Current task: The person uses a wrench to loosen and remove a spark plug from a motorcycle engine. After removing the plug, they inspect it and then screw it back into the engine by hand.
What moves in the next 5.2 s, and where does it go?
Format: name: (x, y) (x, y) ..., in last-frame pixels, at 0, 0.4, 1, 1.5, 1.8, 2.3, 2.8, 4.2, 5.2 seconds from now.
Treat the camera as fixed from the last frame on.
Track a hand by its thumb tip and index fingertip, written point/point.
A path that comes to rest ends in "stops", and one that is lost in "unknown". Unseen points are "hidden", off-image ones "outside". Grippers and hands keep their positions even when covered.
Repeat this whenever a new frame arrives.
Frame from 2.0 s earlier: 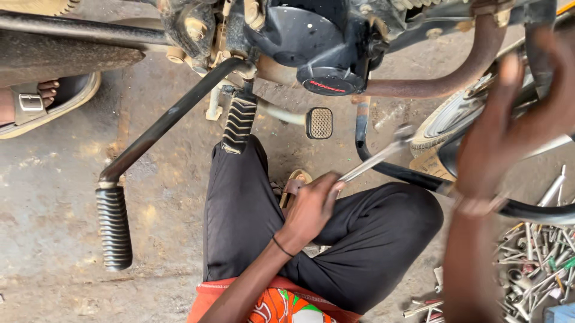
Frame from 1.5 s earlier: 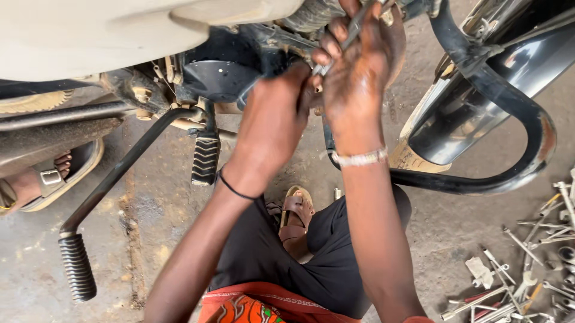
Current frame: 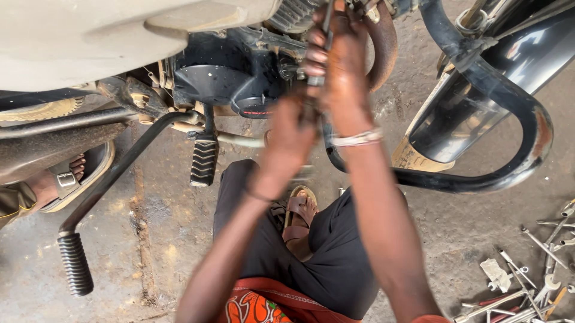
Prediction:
silver ring wrench: (321, 70) (363, 77) (290, 79) (315, 82) (347, 79) (294, 94) (302, 99) (314, 87) (300, 81)
left hand: (314, 102)/(323, 95) (354, 109)/(357, 101) (292, 84)/(290, 104) (316, 106)/(318, 116) (342, 109)/(341, 101) (290, 115)/(296, 104) (297, 118)/(308, 116) (314, 104)/(316, 71) (300, 97)/(307, 68)
right hand: outside/(321, 20) (400, 4)/(369, 35) outside/(324, 12) (340, 11)/(323, 21) (370, 11)/(351, 24) (324, 19)/(315, 36) (325, 24)/(310, 37) outside/(326, 15) (326, 6)/(313, 25)

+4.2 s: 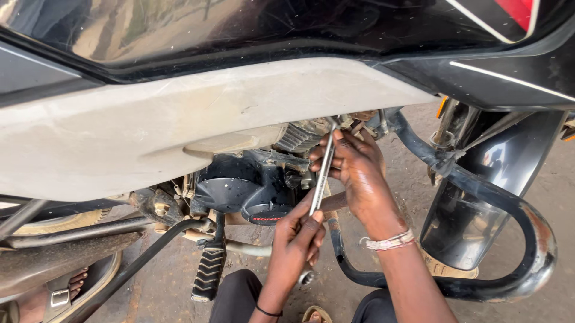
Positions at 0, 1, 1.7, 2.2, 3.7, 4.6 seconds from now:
silver ring wrench: (318, 197) (306, 193) (347, 181) (303, 180) (341, 174) (340, 186)
left hand: (319, 212)/(319, 185) (306, 206)/(311, 181) (348, 211)/(346, 207) (296, 208)/(299, 206) (340, 211)/(336, 210) (352, 217)/(346, 207)
right hand: (335, 130)/(323, 143) (323, 137)/(314, 150) (341, 139)/(333, 145) (315, 144)/(297, 154) (342, 132)/(335, 148) (339, 129)/(329, 150)

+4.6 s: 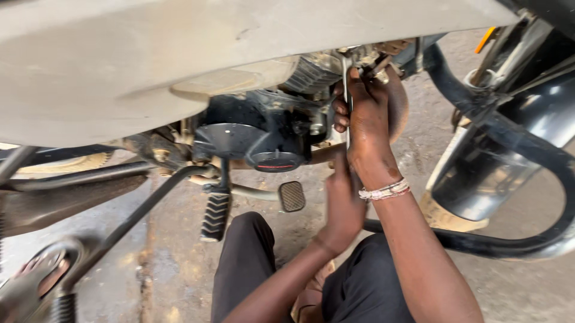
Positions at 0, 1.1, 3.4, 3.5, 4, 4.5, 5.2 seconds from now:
silver ring wrench: (348, 135) (342, 142) (292, 232) (297, 227) stops
left hand: (359, 167)/(354, 157) (344, 170)/(348, 167) (300, 230)/(299, 226) (315, 221)/(314, 216) (345, 64)/(334, 46) (334, 75)/(331, 56) (327, 67)/(330, 54)

